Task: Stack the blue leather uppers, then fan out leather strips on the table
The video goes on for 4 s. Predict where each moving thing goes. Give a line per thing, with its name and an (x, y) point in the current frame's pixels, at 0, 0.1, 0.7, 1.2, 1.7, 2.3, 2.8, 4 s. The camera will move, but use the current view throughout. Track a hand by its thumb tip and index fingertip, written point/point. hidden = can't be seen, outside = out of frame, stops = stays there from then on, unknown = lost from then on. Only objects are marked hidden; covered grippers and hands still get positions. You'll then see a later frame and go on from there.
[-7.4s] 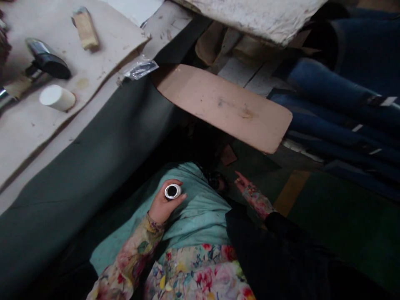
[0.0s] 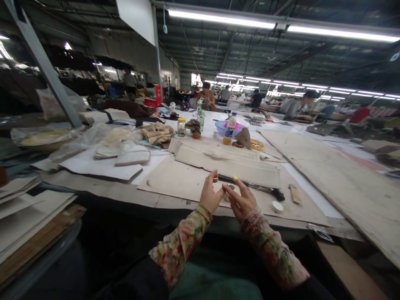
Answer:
left hand: (225, 186)/(217, 172) (225, 186)/(216, 169) (222, 186)/(218, 179) (221, 192)/(213, 178) (220, 198)/(218, 179) (222, 200)/(224, 182) (219, 201)/(228, 186) (215, 203)/(219, 185)
right hand: (231, 203)/(222, 191) (231, 205)/(219, 193) (229, 211)/(218, 197) (237, 198)/(233, 188) (227, 189)/(229, 190) (222, 207)/(216, 194) (226, 206)/(219, 194) (226, 193)/(229, 190)

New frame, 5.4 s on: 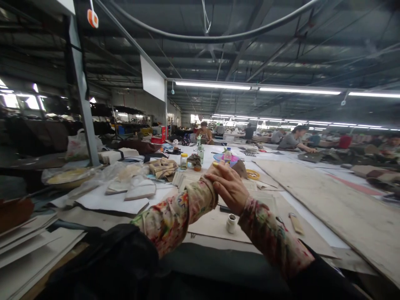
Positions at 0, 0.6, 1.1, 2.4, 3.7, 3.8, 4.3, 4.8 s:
left hand: (225, 176)/(232, 172) (230, 192)/(237, 184) (218, 185)/(220, 181) (212, 210)/(216, 199) (223, 204)/(226, 194) (223, 206)/(226, 194) (218, 222)/(225, 206) (215, 227)/(221, 212)
right hand: (221, 177)/(211, 171) (237, 178)/(231, 178) (206, 209)/(195, 197) (233, 222)/(234, 216) (203, 230)/(197, 219) (205, 229)/(199, 216) (225, 214)/(220, 203) (234, 214)/(232, 217)

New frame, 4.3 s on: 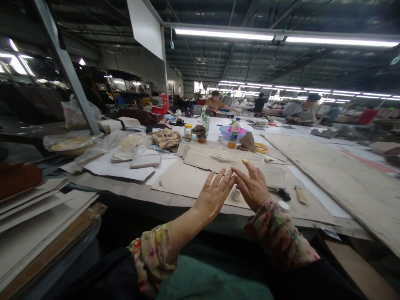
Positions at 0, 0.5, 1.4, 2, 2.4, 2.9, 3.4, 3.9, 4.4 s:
left hand: (224, 193)/(233, 178) (220, 197)/(228, 184) (225, 200)/(232, 184) (227, 188)/(222, 174) (224, 186)/(219, 176) (238, 201)/(233, 189) (327, 296)/(325, 244) outside/(291, 265) (239, 200)/(240, 191)
right hand: (233, 186)/(228, 175) (240, 186)/(238, 188) (232, 203)/(224, 192) (223, 215)/(215, 199) (217, 224)/(209, 209) (249, 189)/(247, 175) (255, 183)/(253, 172) (350, 173)/(325, 161) (288, 185)/(290, 174)

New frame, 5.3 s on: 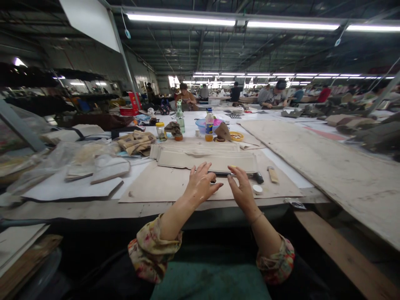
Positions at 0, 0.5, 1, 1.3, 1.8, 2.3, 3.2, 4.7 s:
left hand: (222, 185)/(217, 181) (233, 205)/(234, 188) (246, 220)/(247, 191) (246, 221)/(246, 192) (248, 240)/(253, 214) (221, 192)/(214, 184) (234, 202)/(235, 182) (223, 193)/(214, 186)
right hand: (230, 177)/(228, 168) (228, 178)/(231, 165) (244, 175)/(225, 163) (242, 176)/(224, 168) (242, 179)/(238, 169) (229, 192)/(229, 180) (228, 196)/(227, 179) (234, 199)/(233, 185)

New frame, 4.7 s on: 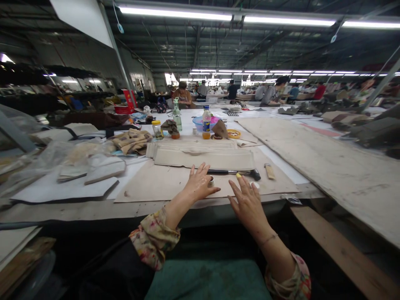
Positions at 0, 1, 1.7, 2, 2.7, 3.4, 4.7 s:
small white open jar: (210, 182) (210, 182) (210, 182) (210, 182) (210, 182) (209, 184) (188, 184)
left hand: (220, 190)/(212, 183) (249, 216)/(249, 198) (257, 242)/(264, 216) (258, 251)/(265, 225) (211, 186)/(213, 176) (175, 182)/(185, 175) (180, 179)/(191, 170)
right hand: (231, 196)/(230, 182) (216, 193)/(212, 178) (254, 167)/(242, 160) (261, 168)/(250, 161) (258, 176)/(247, 167) (206, 188)/(208, 178) (194, 191)/(187, 179)

